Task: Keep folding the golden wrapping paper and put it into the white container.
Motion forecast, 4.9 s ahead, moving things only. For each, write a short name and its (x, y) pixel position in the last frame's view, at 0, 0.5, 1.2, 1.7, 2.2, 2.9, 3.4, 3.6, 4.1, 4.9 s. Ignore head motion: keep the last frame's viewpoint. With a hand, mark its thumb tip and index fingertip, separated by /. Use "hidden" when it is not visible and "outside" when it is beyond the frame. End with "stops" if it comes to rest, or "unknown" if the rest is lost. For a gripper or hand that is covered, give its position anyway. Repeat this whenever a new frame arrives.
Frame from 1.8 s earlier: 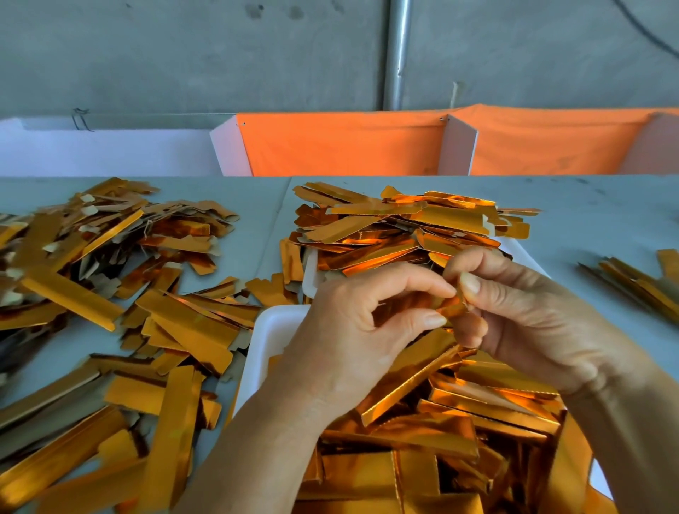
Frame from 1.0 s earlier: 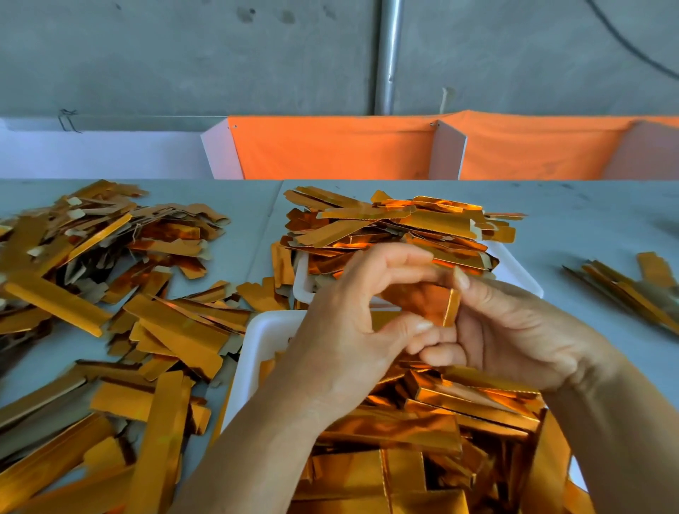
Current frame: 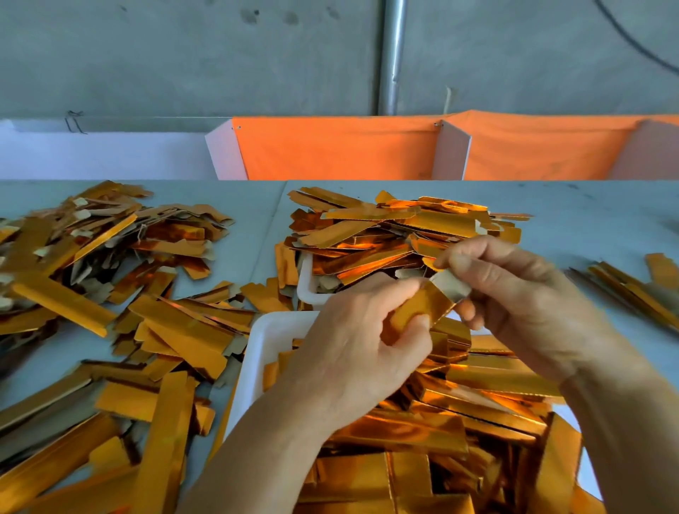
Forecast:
golden paper box: (416, 308) (405, 299) (403, 310) (403, 308) (405, 311) (408, 312) (408, 307) (409, 306) (418, 301) (444, 354)
left hand: (434, 311)/(450, 292) (439, 313)/(425, 268) (439, 333)/(431, 284) (437, 331)/(432, 283) (443, 335)/(428, 281) (436, 333)/(429, 305) (445, 325)/(436, 297) (445, 323)/(434, 297) (455, 325)/(434, 293) (470, 368)/(477, 309)
right hand: (455, 265)/(438, 272) (453, 287)/(438, 279) (434, 316)/(441, 305) (440, 302)/(423, 294) (439, 315)/(428, 297) (435, 309)/(431, 300) (459, 294)/(427, 283) (461, 292)/(426, 285) (449, 289)/(429, 293) (452, 279)/(447, 290)

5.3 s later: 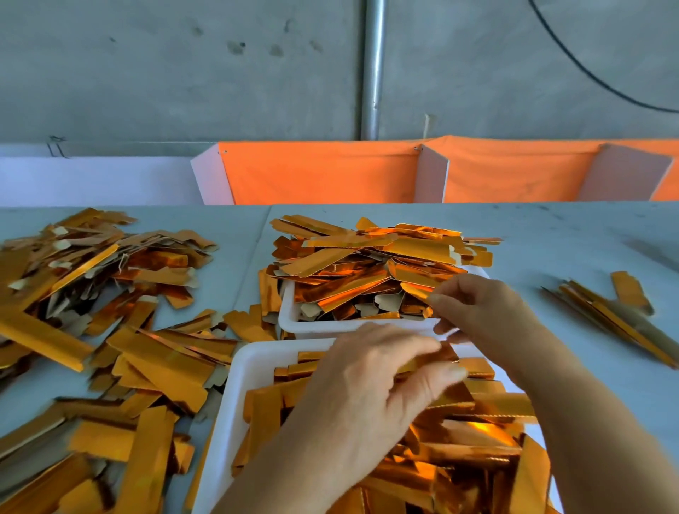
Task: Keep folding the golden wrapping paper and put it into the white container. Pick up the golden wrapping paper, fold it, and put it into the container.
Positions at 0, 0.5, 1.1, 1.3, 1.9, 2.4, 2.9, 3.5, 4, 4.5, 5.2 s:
golden paper box: hidden hidden (409, 276) (415, 276) (387, 301) (397, 310) (387, 290) (398, 317) (398, 338) (404, 334) (424, 318)
left hand: (479, 374)/(458, 333) (386, 325)/(397, 313) (380, 321)/(392, 309) (377, 319)/(389, 307) (381, 322)/(392, 294) (396, 354)/(377, 286) (391, 321)/(371, 256) (395, 334)/(396, 270) (390, 385)/(400, 329) (402, 372)/(408, 329) (393, 358)/(418, 301)
right hand: (431, 296)/(428, 305) (408, 290)/(395, 278) (425, 275)/(421, 265) (430, 259)/(430, 255) (415, 278)/(395, 289) (440, 281)/(426, 295) (379, 386)/(374, 383) (436, 300)/(411, 286) (422, 337)/(426, 335) (427, 334)/(428, 332) (444, 310)/(429, 306)

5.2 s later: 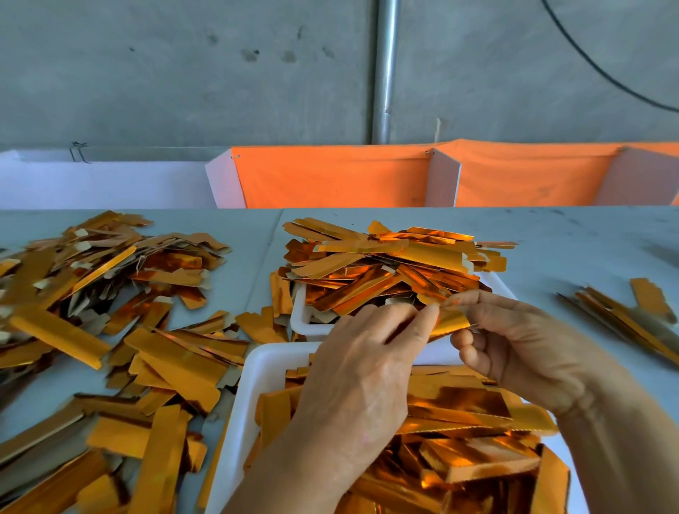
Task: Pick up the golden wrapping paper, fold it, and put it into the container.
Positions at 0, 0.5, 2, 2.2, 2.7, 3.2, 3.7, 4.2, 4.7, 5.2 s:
golden paper box: (437, 322) (435, 317) (419, 318) (420, 328) (418, 322) (415, 332) (405, 330) (401, 338) stops
left hand: (405, 362)/(431, 305) (423, 347)/(430, 287) (400, 332)/(425, 284) (401, 336)/(428, 290) (399, 333)/(429, 289) (428, 349)/(433, 298) (425, 338)/(431, 298) (424, 349)/(428, 317) (420, 342)/(424, 321) (415, 346)/(424, 321)
right hand: (458, 315)/(443, 311) (452, 304)/(441, 299) (452, 318)/(444, 304) (446, 321)/(444, 317) (466, 330)/(442, 315) (441, 335)/(446, 319) (440, 311)/(430, 308) (433, 339)/(432, 325) (442, 332)/(438, 323) (427, 341)/(430, 322)

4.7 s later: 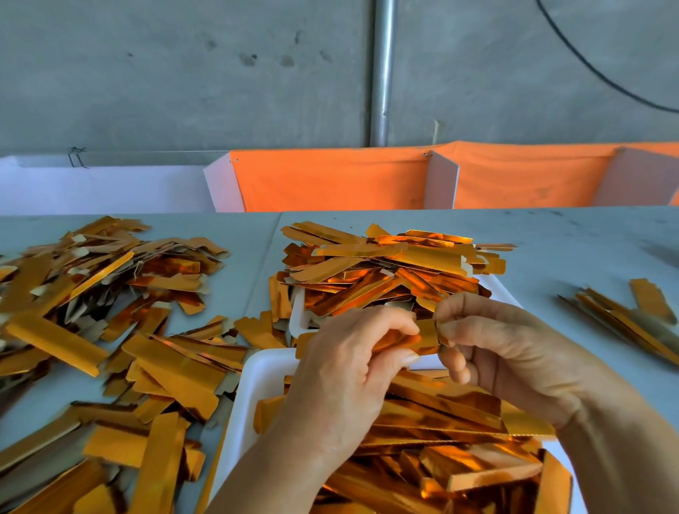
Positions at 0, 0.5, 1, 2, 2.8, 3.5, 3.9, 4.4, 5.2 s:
golden paper box: (398, 340) (401, 341) (407, 347) (419, 324) (427, 334) (415, 327) (417, 324) (409, 337) (399, 344)
left hand: (419, 347)/(423, 326) (414, 351)/(423, 326) (417, 354)/(434, 323) (415, 356)/(462, 298) (417, 339)/(436, 306) (428, 344)/(419, 289) (434, 332)/(423, 286) (406, 324)/(412, 317) (426, 350)/(421, 317)
right hand: (441, 337)/(437, 328) (426, 346)/(429, 326) (441, 324)/(434, 327) (450, 354)/(408, 333) (458, 286)/(448, 311) (440, 308)/(448, 307) (433, 329)/(417, 326) (428, 328)/(419, 325) (441, 335)/(431, 327)

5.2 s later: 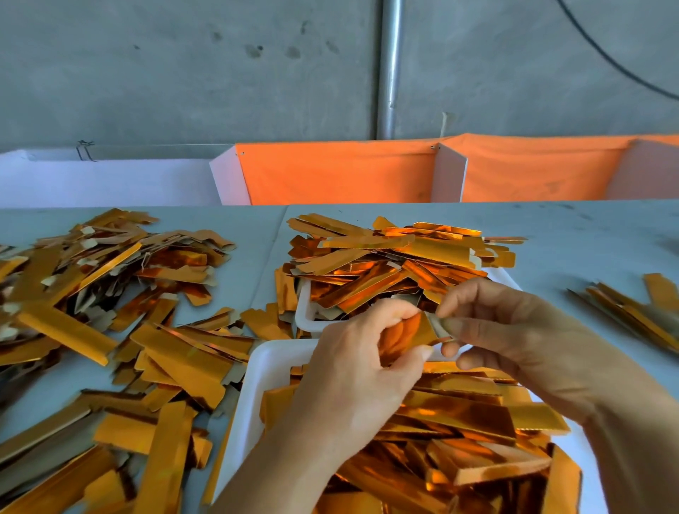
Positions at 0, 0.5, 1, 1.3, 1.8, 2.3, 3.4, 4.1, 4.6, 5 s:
golden paper box: (406, 336) (408, 341) (407, 343) (407, 348) (406, 346) (417, 345) (416, 346) (448, 403) stops
golden paper box: hidden hidden hidden hidden hidden hidden hidden (436, 281) (425, 280) (395, 278)
left hand: (434, 342)/(429, 309) (437, 354)/(437, 313) (434, 354)/(434, 312) (437, 358)/(440, 316) (434, 355)/(438, 312) (431, 351)/(439, 305) (444, 350)/(449, 293) (392, 312)/(388, 290) (381, 316)/(390, 293) (410, 311)/(382, 243)
right hand: (450, 327)/(439, 318) (429, 355)/(441, 341) (440, 341)/(422, 327) (437, 359)/(428, 339) (441, 353)/(429, 332) (426, 349)/(427, 331) (436, 325)/(424, 337) (482, 350)/(486, 355) (420, 298)/(427, 288) (427, 240)/(422, 243)

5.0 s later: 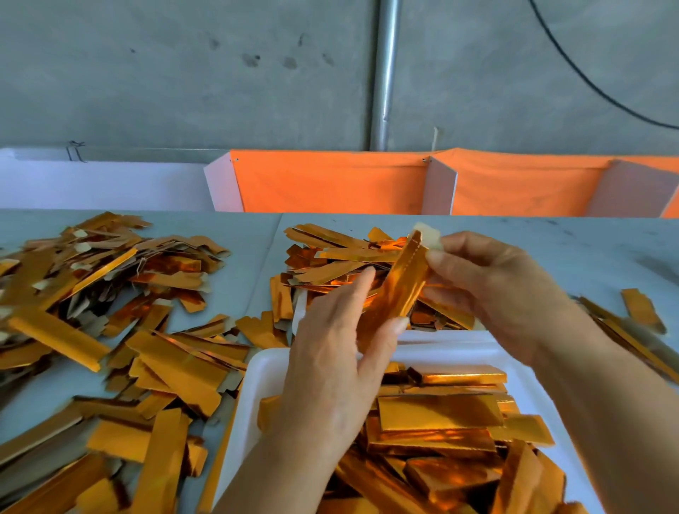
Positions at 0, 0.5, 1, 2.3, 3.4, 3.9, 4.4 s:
golden paper box: (395, 291) (417, 321) (421, 324) (422, 331) (419, 341) (412, 347) (410, 350)
left hand: (409, 323)/(382, 257) (420, 338)/(411, 276) (416, 341)/(419, 291) (421, 331)/(426, 297) (437, 350)/(430, 305) (435, 358)/(442, 326) (429, 361)/(445, 335)
right hand: (424, 255)/(419, 258) (454, 284)/(428, 301) (449, 313)/(429, 302) (438, 328)/(433, 321) (451, 324)/(437, 318) (452, 333)/(439, 323) (445, 370)/(436, 331)

